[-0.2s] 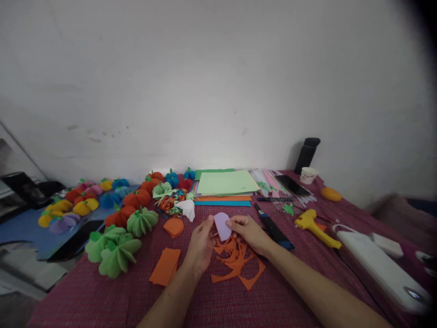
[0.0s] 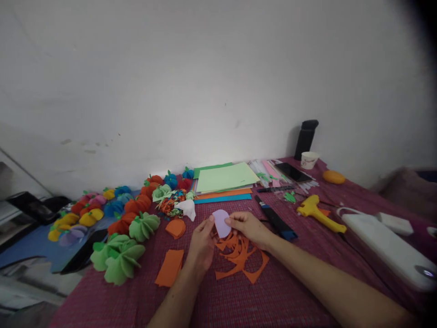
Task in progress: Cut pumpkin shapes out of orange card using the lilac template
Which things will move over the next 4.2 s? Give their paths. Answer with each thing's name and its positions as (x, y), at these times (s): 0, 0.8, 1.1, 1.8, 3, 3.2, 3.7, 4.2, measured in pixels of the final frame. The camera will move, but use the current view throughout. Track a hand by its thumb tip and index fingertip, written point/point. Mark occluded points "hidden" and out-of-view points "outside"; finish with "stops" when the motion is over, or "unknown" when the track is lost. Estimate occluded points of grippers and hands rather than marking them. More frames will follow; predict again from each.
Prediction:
rounded orange card cutout: hidden hidden hidden (212, 222) (176, 227) stops
left hand: (214, 218)/(221, 217) (215, 217)/(221, 219) (216, 218)/(222, 220) (223, 226)/(220, 219) (174, 220)/(171, 211) (174, 242)/(166, 243) (172, 270)/(163, 263) (171, 268)/(166, 265)
right hand: (225, 219)/(229, 228) (225, 222)/(228, 230) (225, 223)/(227, 230) (225, 229)/(218, 214) (230, 221)/(228, 226) (230, 222)/(229, 224) (228, 226)/(227, 228) (228, 227)/(226, 229)

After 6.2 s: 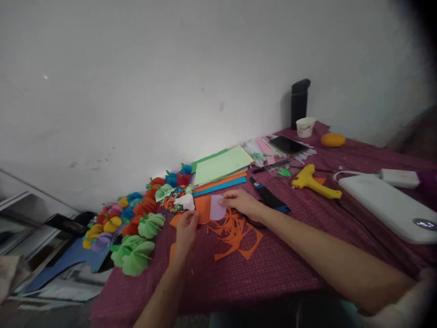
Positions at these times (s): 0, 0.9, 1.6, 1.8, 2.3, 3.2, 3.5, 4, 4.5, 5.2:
lilac paper template: (218, 208) (221, 211) (222, 213) (222, 213) (222, 214) (223, 215) (223, 214) (223, 219) (213, 208) (214, 206)
folded orange card rectangle: (203, 210) (219, 206) (221, 211) (221, 212) (224, 214) (226, 214) (226, 213) (226, 218) (215, 205) (216, 204)
left hand: (201, 213)/(199, 214) (214, 208)/(219, 218) (215, 210)/(218, 220) (215, 210)/(218, 221) (216, 211)/(221, 220) (216, 211)/(221, 221) (218, 211)/(223, 219) (225, 219)/(226, 224) (212, 209)/(217, 209) (210, 210)/(214, 214)
right hand: (219, 202)/(221, 207) (221, 206)/(225, 208) (222, 207)/(227, 209) (222, 207)/(227, 209) (221, 208)/(227, 209) (219, 208)/(223, 195) (219, 208)/(223, 194) (217, 213)/(219, 198) (215, 213)/(216, 214) (216, 211)/(219, 213)

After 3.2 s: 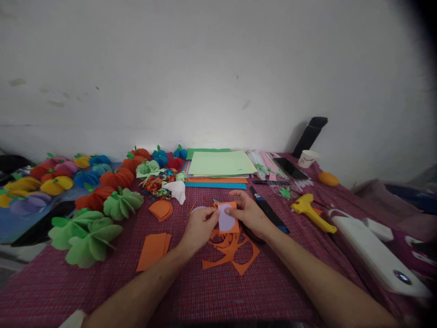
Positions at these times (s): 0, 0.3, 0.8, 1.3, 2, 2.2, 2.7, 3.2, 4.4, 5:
lilac paper template: (225, 218) (227, 217) (225, 223) (217, 208) (220, 206) (220, 207) (218, 214) (215, 206) (214, 216) (200, 201)
folded orange card rectangle: (229, 218) (230, 217) (228, 222) (219, 205) (223, 205) (223, 205) (221, 210) (217, 203) (216, 213) (199, 198)
left hand: (219, 212)/(219, 224) (223, 212)/(224, 222) (227, 224)/(225, 228) (218, 209)/(220, 210) (215, 209)/(218, 214) (211, 209)/(215, 211) (220, 212)/(219, 221) (215, 205)/(218, 213) (221, 219)/(222, 216) (206, 198)/(205, 197)
right hand: (225, 210)/(230, 196) (227, 210)/(230, 195) (223, 215)/(226, 199) (221, 215)/(218, 215) (223, 213)/(222, 215) (224, 213)/(222, 215) (220, 222)/(217, 221) (222, 213)/(224, 221) (220, 225)/(220, 232) (229, 212)/(226, 210)

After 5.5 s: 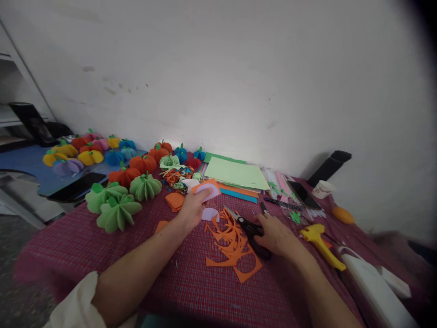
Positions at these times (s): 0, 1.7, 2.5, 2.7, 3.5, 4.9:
black-handled scissors: (249, 231) (210, 215) (206, 215) (208, 214) (214, 215) (222, 215)
left hand: (213, 190)/(209, 187) (212, 189)/(211, 187) (213, 190)/(212, 189) (213, 191)/(212, 189) (213, 189)/(212, 189) (220, 196)/(219, 196)
right hand: (258, 235)/(255, 225) (232, 232)/(225, 215) (227, 229)/(222, 219) (228, 228)/(223, 219) (229, 228)/(226, 225) (238, 229)/(232, 227)

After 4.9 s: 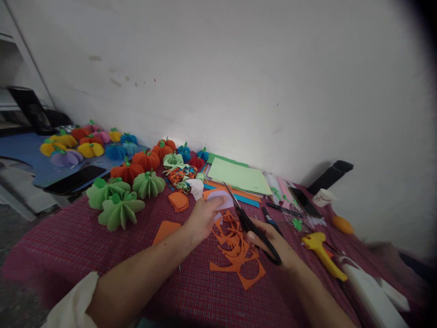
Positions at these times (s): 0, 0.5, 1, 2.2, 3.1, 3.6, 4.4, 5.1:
black-handled scissors: (248, 223) (251, 223) (257, 226) (255, 226) (265, 233) (265, 234) (264, 236) (268, 238)
lilac paper template: (221, 200) (222, 200) (224, 203) (227, 208) (231, 216) (232, 217) (233, 223) (233, 229)
folded orange card rectangle: (219, 195) (221, 196) (223, 198) (226, 203) (231, 212) (232, 214) (231, 222) (233, 225)
left hand: (229, 199)/(227, 199) (229, 200)/(228, 200) (233, 204)/(232, 202) (234, 209)/(234, 207) (237, 219)/(238, 217) (236, 222)/(239, 220) (238, 229)/(241, 226) (237, 235)/(241, 232)
right hand: (247, 235)/(240, 232) (252, 238)/(246, 237) (260, 240)/(246, 226) (259, 239)/(257, 242) (272, 246)/(256, 237) unknown

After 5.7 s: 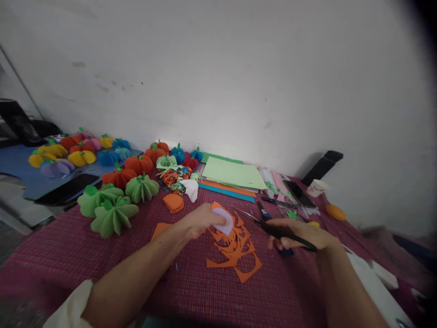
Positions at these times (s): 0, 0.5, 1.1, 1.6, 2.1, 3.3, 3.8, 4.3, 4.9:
black-handled scissors: (273, 230) (248, 211) (237, 218) (260, 198) (254, 205) (248, 224) (242, 222) stops
lilac paper template: (224, 220) (228, 227) (230, 236) (240, 211) (233, 216) (212, 203) (219, 207) stops
folded orange card rectangle: (223, 218) (226, 222) (228, 225) (240, 204) (234, 208) (210, 196) (215, 199) stops
left hand: (228, 225)/(230, 222) (231, 231)/(232, 229) (233, 241)/(232, 237) (243, 216)/(242, 210) (238, 211)/(239, 208) (218, 193)/(216, 192) (224, 200)/(222, 199) stops
right hand: (283, 245)/(264, 232) (237, 227)/(242, 209) (231, 231)/(231, 212) (246, 211)/(254, 199) (238, 214)/(248, 202) (250, 237)/(248, 240) (242, 234)/(240, 237) (240, 233)/(240, 238) (240, 231)/(239, 239)

